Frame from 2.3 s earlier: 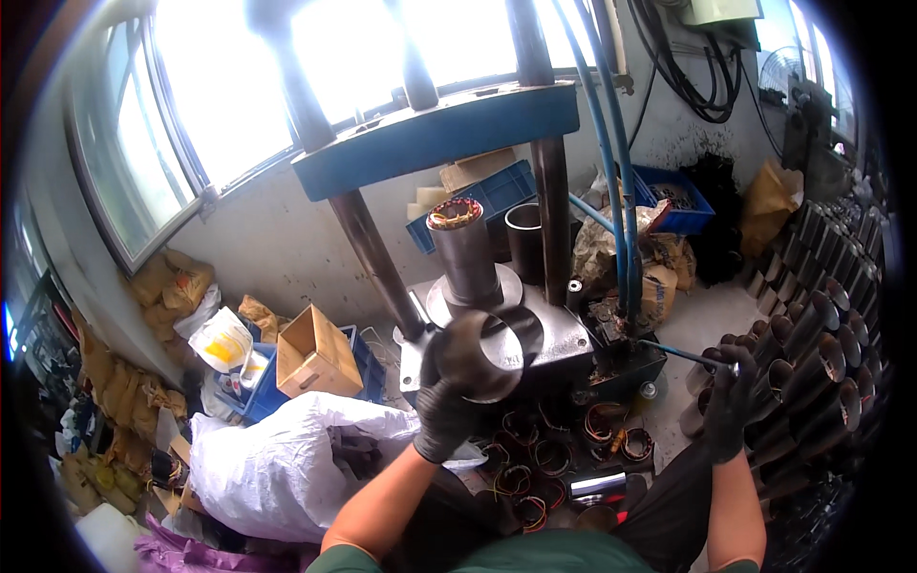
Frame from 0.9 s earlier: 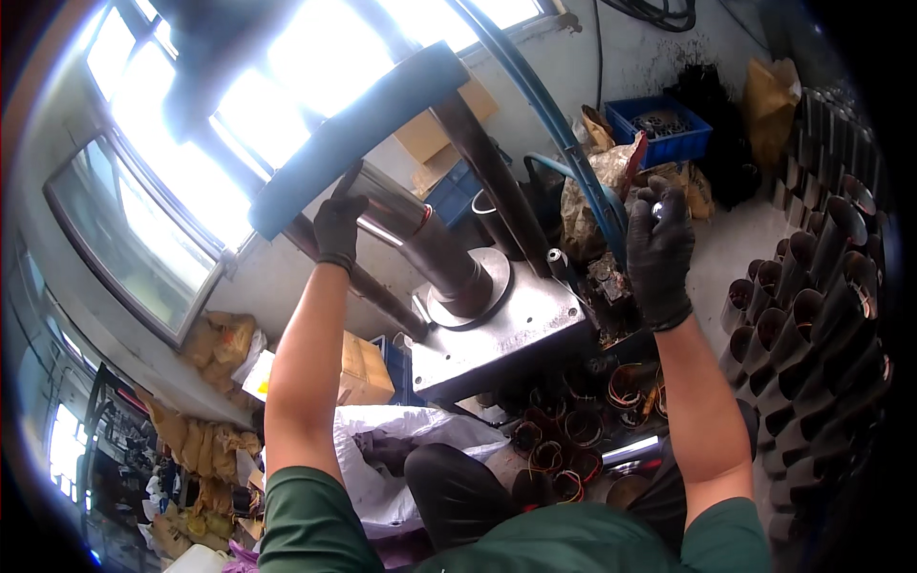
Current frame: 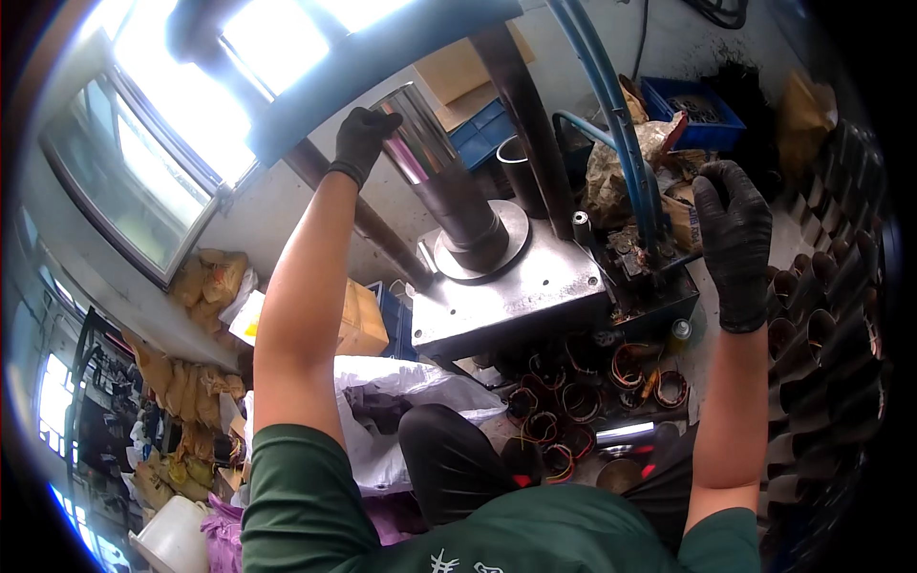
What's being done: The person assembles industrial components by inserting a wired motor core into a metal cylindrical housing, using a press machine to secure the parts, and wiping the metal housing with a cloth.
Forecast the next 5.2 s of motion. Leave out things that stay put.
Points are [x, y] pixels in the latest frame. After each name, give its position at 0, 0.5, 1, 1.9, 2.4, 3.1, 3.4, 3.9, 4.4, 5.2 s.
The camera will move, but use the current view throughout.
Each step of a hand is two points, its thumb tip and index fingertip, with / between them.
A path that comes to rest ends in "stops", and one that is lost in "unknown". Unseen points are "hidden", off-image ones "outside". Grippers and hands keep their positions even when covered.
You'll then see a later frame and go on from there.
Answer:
press lever with ball knob: [679, 261] [675, 293] [683, 335] [675, 330] [672, 319] [681, 317] [679, 325] [676, 320] stops
left hand: [399, 119]/[385, 125] [466, 238]/[441, 231] [487, 264]/[457, 242] stops
right hand: [703, 178]/[702, 174] [708, 305]/[695, 278] [700, 427]/[712, 422] [702, 406]/[713, 408] [722, 380]/[715, 367] [728, 379]/[713, 355] [716, 399]/[713, 391] [715, 397]/[712, 388] [707, 399]/[699, 389] [712, 401]/[702, 390]

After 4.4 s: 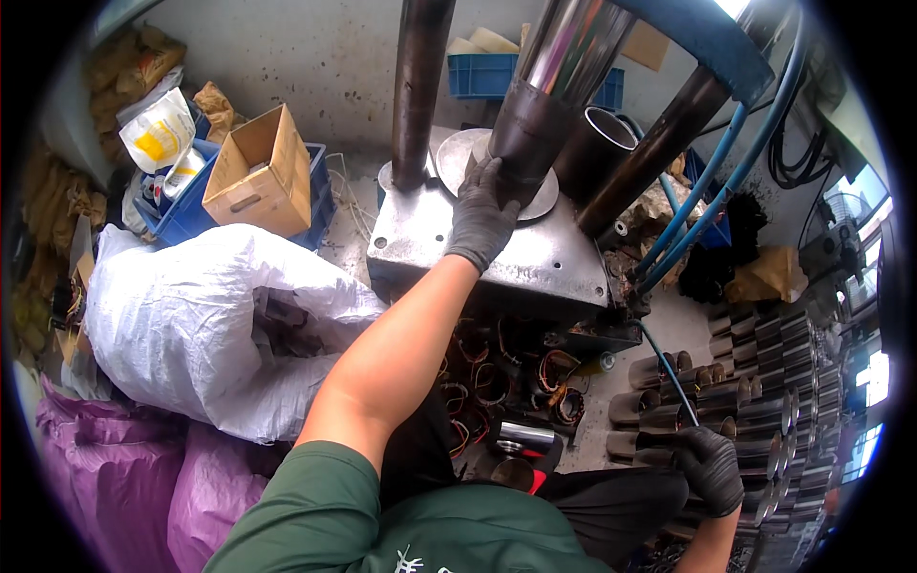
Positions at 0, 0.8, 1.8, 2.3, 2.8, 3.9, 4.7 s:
right hand: [677, 455]/[672, 443] [679, 457]/[674, 445] [664, 470]/[660, 455] [667, 468]/[667, 460] [670, 469]/[663, 454] [686, 449]/[681, 440] [682, 454]/[677, 444]

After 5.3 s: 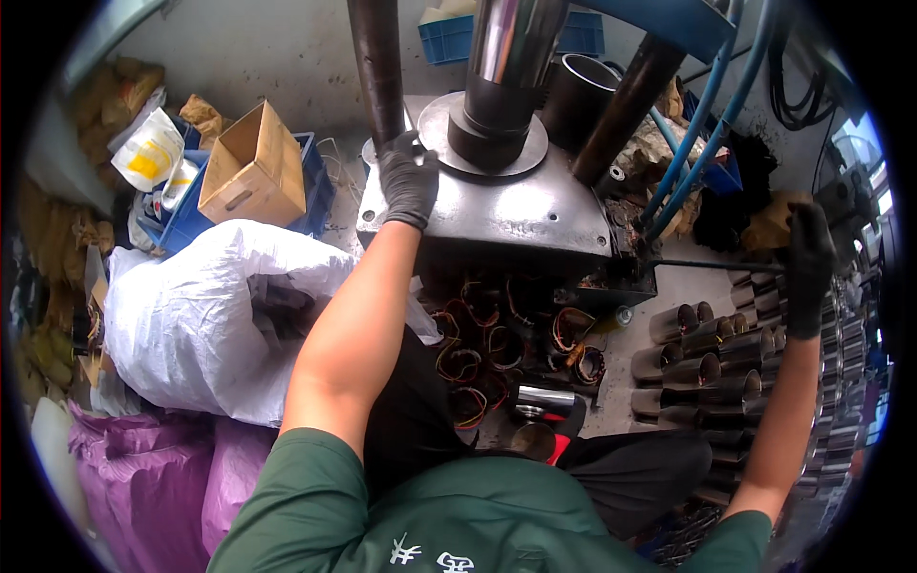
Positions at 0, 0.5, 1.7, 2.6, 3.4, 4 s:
shiny steel cylindrical housing: [516, 43] [516, 43] [516, 43] [516, 43] [527, 38] [552, 262]
dark metal cylinder fixture: [499, 107] [499, 107] [499, 107] [499, 107] [493, 112] [534, 182]
press lever with ball knob: [724, 265] [723, 246] [719, 251] [706, 323] stops
left hand: [433, 153]/[418, 136] [492, 218]/[475, 189] [577, 202]/[572, 180] [587, 241]/[577, 201] [533, 148]/[523, 135] [524, 166]/[517, 137]
right hand: [799, 218]/[795, 205] [782, 176]/[782, 146] [777, 186]/[776, 181] [712, 278]/[717, 240] [518, 37]/[535, 37] [552, 291]/[545, 275]

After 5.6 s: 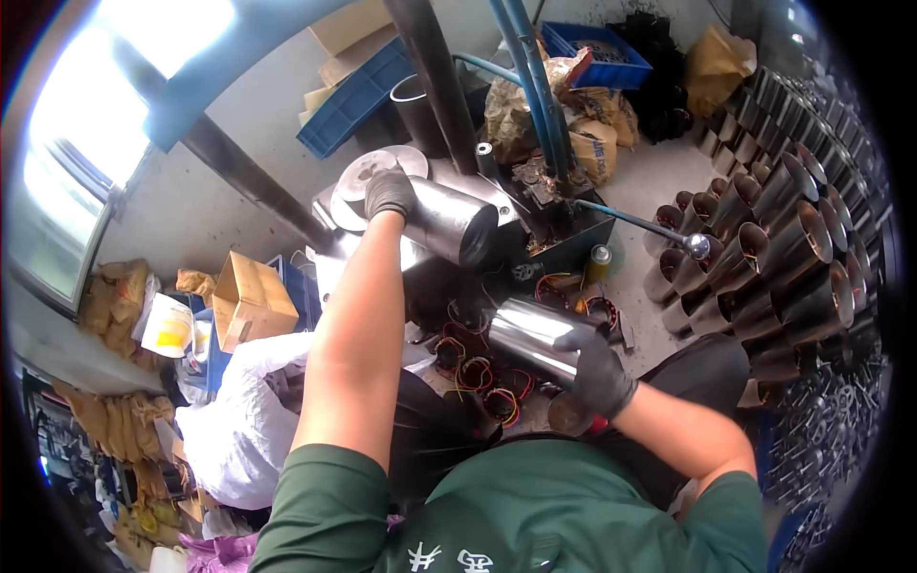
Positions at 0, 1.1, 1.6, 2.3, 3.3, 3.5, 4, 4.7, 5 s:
shiny steel cylindrical housing: [539, 341] [739, 442] [755, 430] hidden hidden hidden hidden hidden hidden
dark metal cylinder fixture: [447, 222] [409, 219] [411, 216] [446, 232] [387, 140] [370, 143] [345, 156] stops
left hand: [394, 179]/[395, 176] [374, 159]/[370, 164] [383, 163]/[384, 162] [392, 219]/[390, 231] [381, 171]/[397, 154] [388, 167]/[403, 158] [377, 192]/[374, 191] [382, 193]/[389, 198] [393, 200]/[395, 203]
right hand: [557, 346]/[544, 335] [741, 438]/[749, 434] [749, 423]/[751, 423] [513, 321]/[511, 296] [406, 159]/[391, 156] [371, 151]/[362, 142] [314, 116]/[314, 96] [485, 361]/[478, 351] [482, 361]/[483, 348]

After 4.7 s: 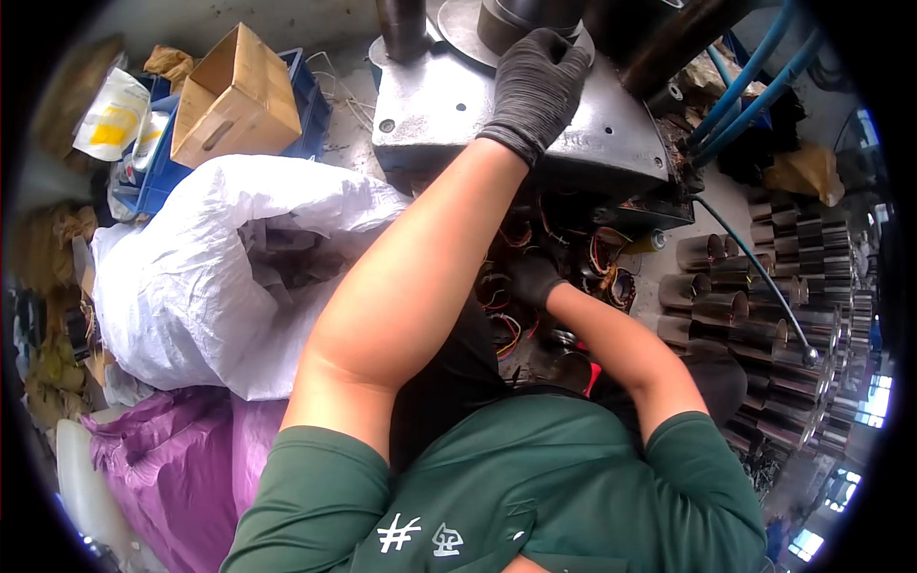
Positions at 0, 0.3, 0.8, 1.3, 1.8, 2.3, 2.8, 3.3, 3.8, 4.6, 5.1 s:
wired motor core: hidden hidden [662, 201] [668, 188] [657, 193] [682, 195] [671, 196] [699, 194] [679, 189] [684, 187] [605, 127]
left hand: [583, 49]/[571, 57] [594, 67]/[577, 69] [625, 120]/[608, 101] [654, 192]/[639, 168] [654, 205]/[634, 173] [658, 143]/[679, 163] [646, 137]/[662, 156] [667, 243]/[699, 163] [643, 211]/[656, 195] [656, 223]/[669, 153] [588, 127]/[593, 87]
right hand: [502, 279]/[496, 262] [500, 277]/[501, 261] [673, 219]/[671, 195] [677, 213]/[678, 201] [657, 196]/[665, 186] [680, 207]/[683, 179] [701, 213]/[677, 196] [721, 207]/[693, 190] [705, 229]/[701, 201] [700, 206]/[691, 190] [645, 237]/[640, 229]

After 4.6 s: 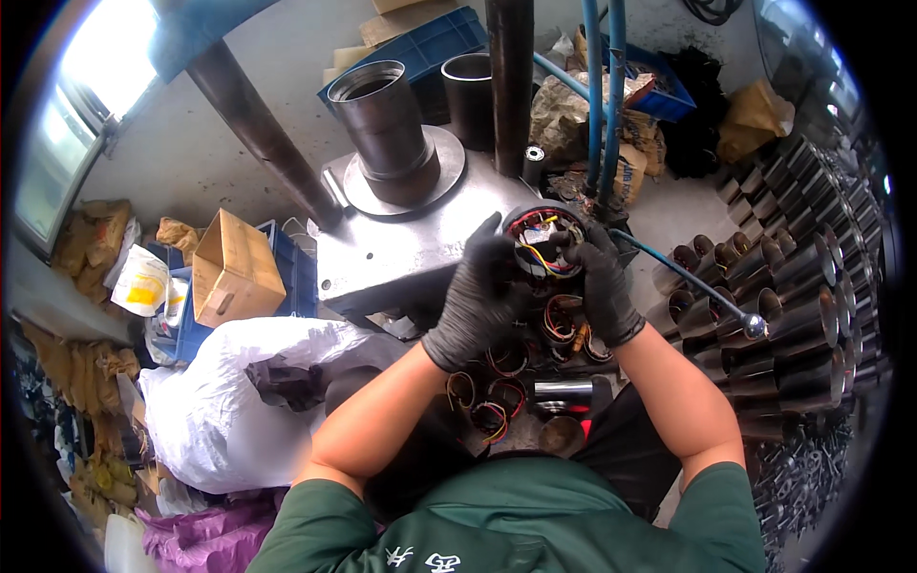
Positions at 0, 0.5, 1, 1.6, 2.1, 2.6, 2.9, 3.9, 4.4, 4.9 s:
wired motor core: [545, 244] [470, 227] [456, 221] [459, 219] [469, 215] [471, 216] [473, 221] [470, 215] [460, 220] [425, 101]
orange-handled screwdriver: [580, 335] [580, 335] [590, 317] [599, 299] [530, 247] [512, 253] [496, 254] [587, 333] hidden hidden
left hand: [528, 287]/[508, 227] [455, 235]/[450, 200] [442, 228]/[437, 195] [454, 222]/[441, 189] [461, 185]/[449, 189] [446, 185]/[451, 189] [451, 189]/[454, 192] [480, 240]/[459, 208] [466, 250]/[451, 234] [447, 150]/[422, 127]
right hand: [572, 249]/[561, 240] [563, 295]/[560, 289] [589, 338]/[595, 335] [597, 303]/[605, 291] [548, 235]/[545, 216] [501, 262]/[503, 240] [488, 263]/[493, 247] [583, 332]/[580, 314] [565, 382]/[552, 360] [546, 391]/[524, 382]

